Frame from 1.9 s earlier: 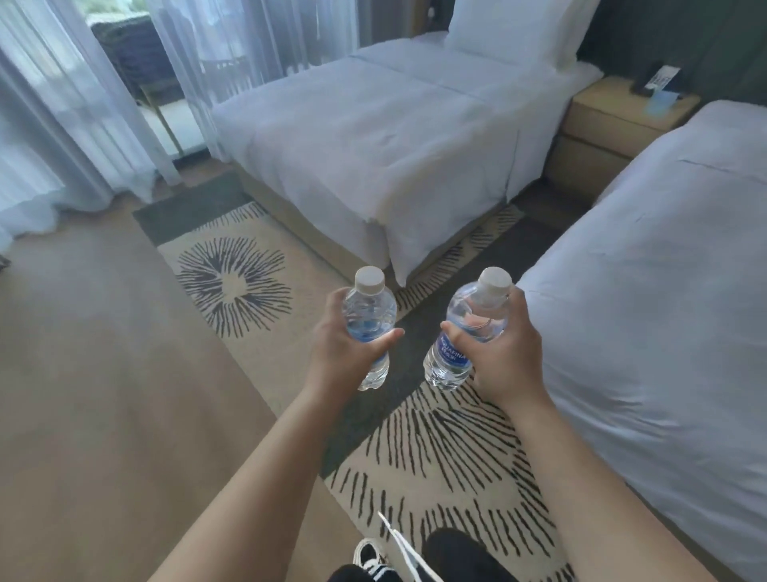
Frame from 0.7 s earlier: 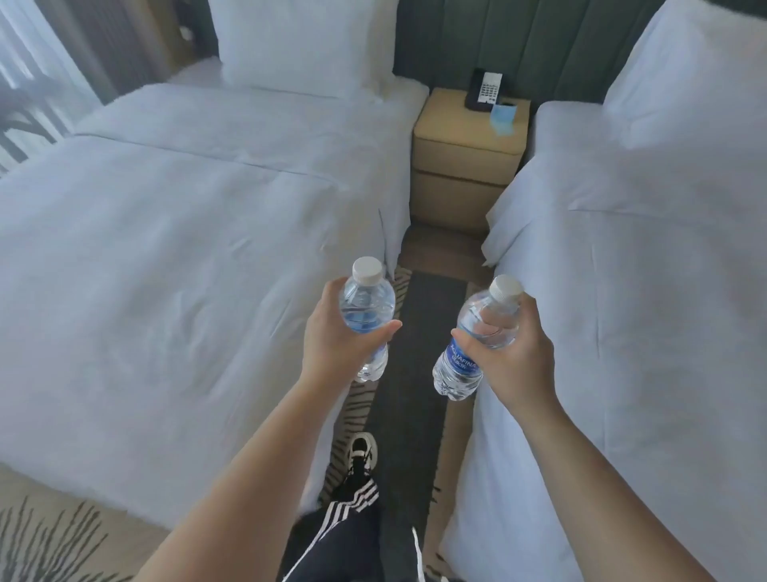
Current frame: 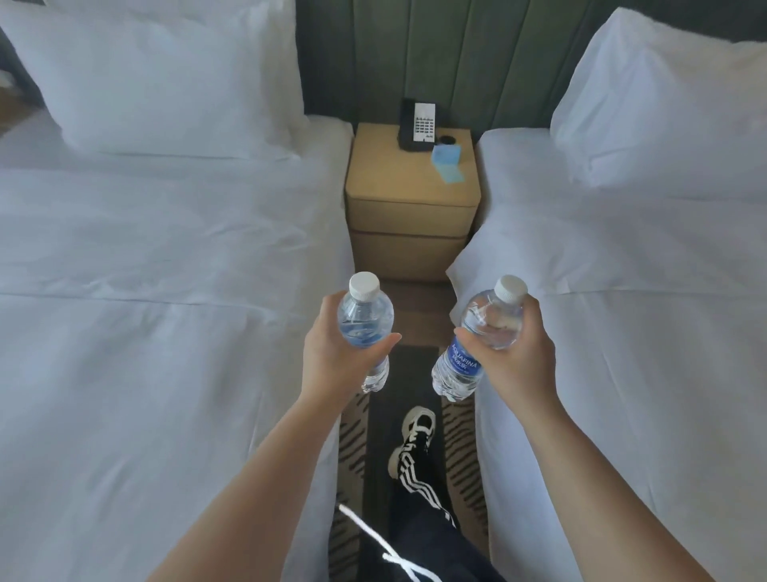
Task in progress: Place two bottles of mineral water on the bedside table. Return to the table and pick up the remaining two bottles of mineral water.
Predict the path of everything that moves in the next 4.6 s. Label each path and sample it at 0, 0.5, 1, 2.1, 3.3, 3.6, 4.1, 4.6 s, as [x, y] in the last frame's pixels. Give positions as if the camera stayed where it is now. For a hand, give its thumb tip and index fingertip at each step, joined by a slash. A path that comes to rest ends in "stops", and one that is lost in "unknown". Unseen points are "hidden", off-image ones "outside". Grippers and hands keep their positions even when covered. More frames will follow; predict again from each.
clear water bottle with blue label: [367, 332] [402, 140] [394, 88] [368, 101] [370, 100] [370, 100] [370, 100] hidden
clear water bottle with blue label: [479, 338] [476, 149] [449, 84] [390, 93] [391, 95] [391, 95] [391, 95] hidden
left hand: [399, 334]/[358, 293] [422, 143]/[393, 119] [409, 88]/[386, 74] [377, 103]/[364, 95] [400, 65]/[388, 60] [427, 60]/[418, 56] [502, 85]/[507, 84] [565, 170]/[590, 174]
right hand: [457, 329]/[499, 294] [459, 151]/[485, 130] [437, 84]/[456, 72] [384, 98]/[393, 88] [418, 61]/[424, 59] [448, 53]/[456, 51] [516, 93]/[529, 101] [566, 192]/[582, 214]

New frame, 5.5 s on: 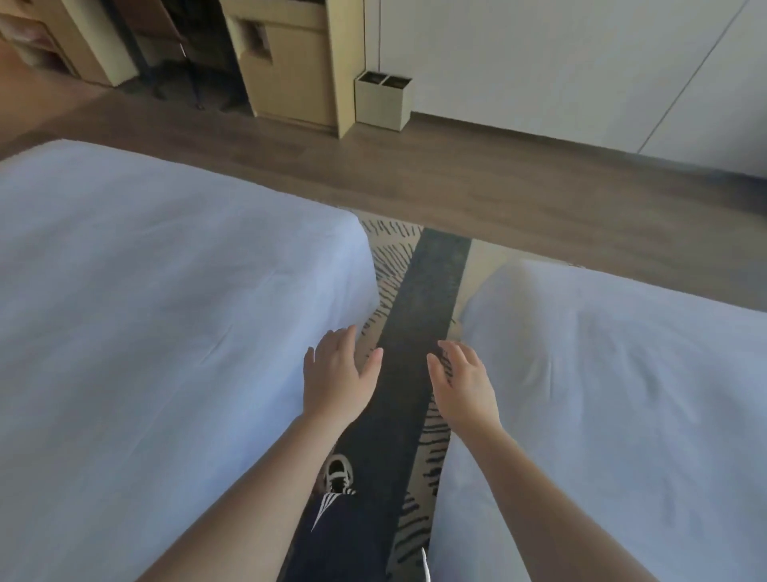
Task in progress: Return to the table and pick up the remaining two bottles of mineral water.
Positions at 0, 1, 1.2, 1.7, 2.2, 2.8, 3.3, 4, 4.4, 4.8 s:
left hand: [380, 347]/[357, 324] [410, 137]/[396, 133] [410, 110]/[396, 109] [392, 67]/[377, 70] [332, 32]/[317, 35] [290, 6]/[277, 9] outside outside outside outside
right hand: [429, 353]/[437, 338] [439, 139]/[445, 139] [440, 113]/[444, 115] [415, 69]/[415, 72] [353, 40]/[353, 40] [306, 10]/[305, 11] outside outside outside outside

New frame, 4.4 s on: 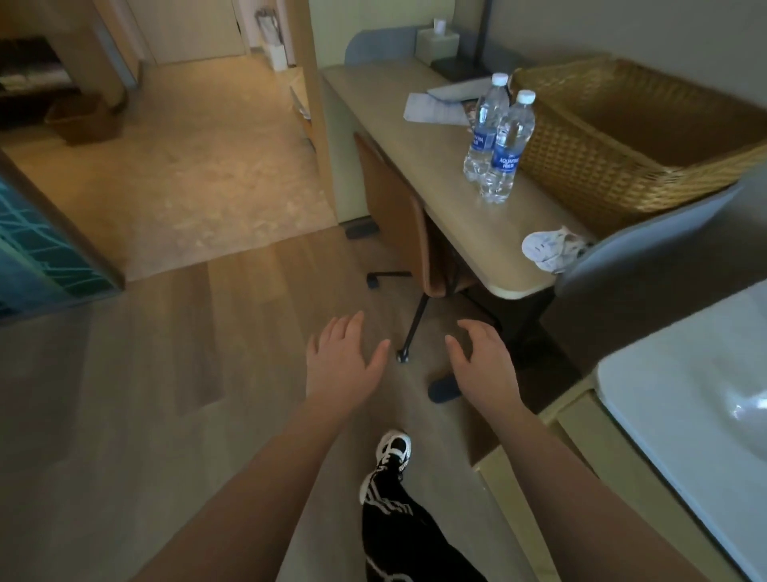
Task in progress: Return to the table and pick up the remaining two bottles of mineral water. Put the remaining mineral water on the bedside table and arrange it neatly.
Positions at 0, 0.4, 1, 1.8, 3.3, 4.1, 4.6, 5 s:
clear water bottle with blue label: [485, 128] [485, 128] [485, 128] [492, 141] [452, 570] hidden hidden hidden
clear water bottle with blue label: [508, 149] [508, 149] [508, 149] [506, 145] outside hidden hidden hidden
left hand: [384, 337]/[359, 309] [432, 180]/[417, 165] [471, 134]/[465, 111] [496, 116]/[501, 101] outside unknown
right hand: [449, 334]/[461, 317] [470, 200]/[480, 197] [490, 162]/[520, 170] [490, 118]/[521, 114] outside unknown

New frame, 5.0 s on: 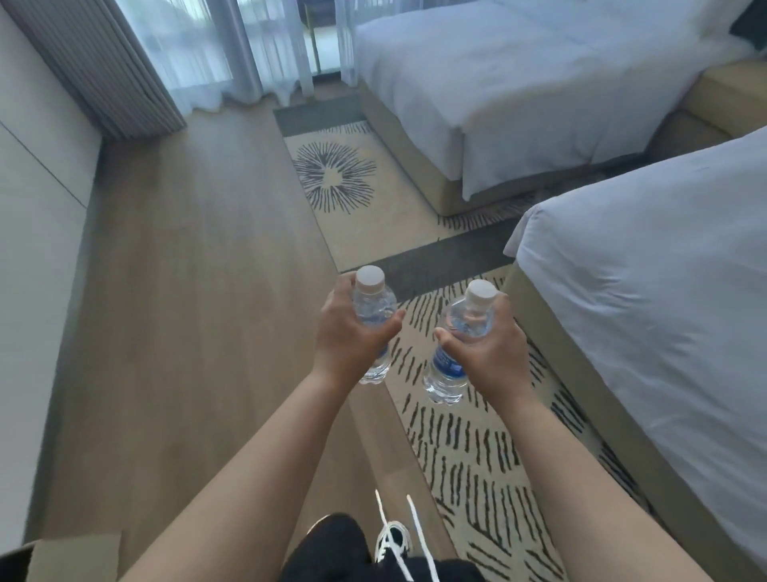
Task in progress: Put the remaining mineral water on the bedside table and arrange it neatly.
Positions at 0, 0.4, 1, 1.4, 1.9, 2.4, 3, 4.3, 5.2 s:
clear water bottle with blue label: [373, 324] [409, 193] [461, 83] [530, 49] [600, 21] outside outside outside outside
clear water bottle with blue label: [460, 342] [471, 211] [507, 93] [570, 67] [633, 47] [687, 22] outside outside outside
left hand: [403, 313]/[371, 285] [430, 183]/[412, 166] [476, 77]/[468, 64] [544, 45]/[538, 34] [615, 20]/[611, 6] outside outside outside outside
right hand: [435, 331]/[470, 303] [452, 202]/[480, 187] [497, 81]/[521, 78] [562, 57]/[586, 51] [629, 35]/[655, 30] [686, 9]/[712, 6] [766, 5]/outside outside outside

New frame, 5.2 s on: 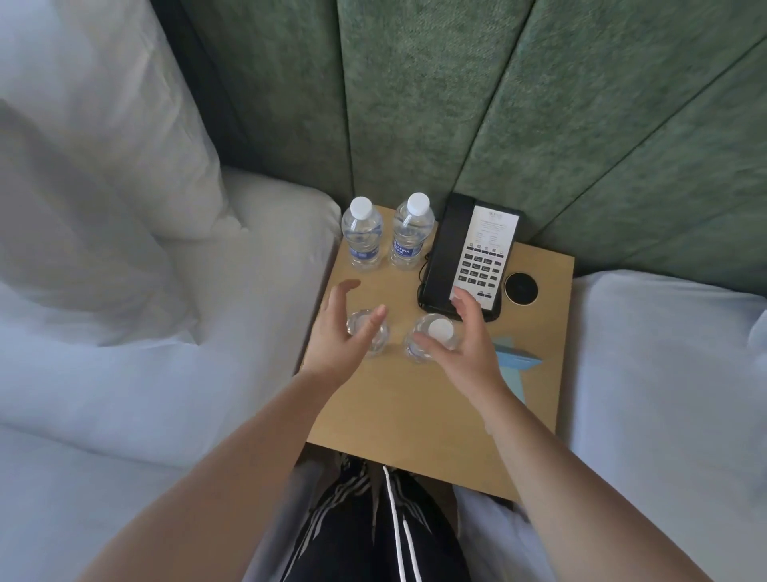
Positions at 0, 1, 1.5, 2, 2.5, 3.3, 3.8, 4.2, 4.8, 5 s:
clear water bottle with blue label: [363, 234] [377, 205] [384, 193] [382, 186] stops
clear water bottle with blue label: [410, 232] [420, 215] [423, 208] [418, 192] stops
clear water bottle with blue label: [367, 331] [367, 331] [367, 331] [367, 331] [367, 331] [368, 335] [365, 271] [368, 242] [370, 235] [369, 235]
clear water bottle with blue label: [433, 337] [433, 337] [433, 337] [433, 337] [433, 337] [429, 339] [404, 285] [408, 249] stops
left hand: [385, 307]/[363, 282] [389, 208]/[376, 180] [404, 187]/[379, 167] [388, 184]/[376, 161] [387, 193]/[359, 152] [391, 336]/[378, 304] [380, 271]/[366, 240] [387, 237]/[363, 214] [384, 227]/[363, 210] [384, 227]/[362, 210]
right hand: [412, 333]/[449, 287] [403, 220]/[422, 183] [412, 204]/[438, 186] [411, 189]/[435, 174] [430, 189]/[454, 169] [418, 351]/[434, 312] [398, 292]/[406, 254] [403, 249]/[414, 212] [401, 246]/[414, 222] [400, 241]/[420, 212]

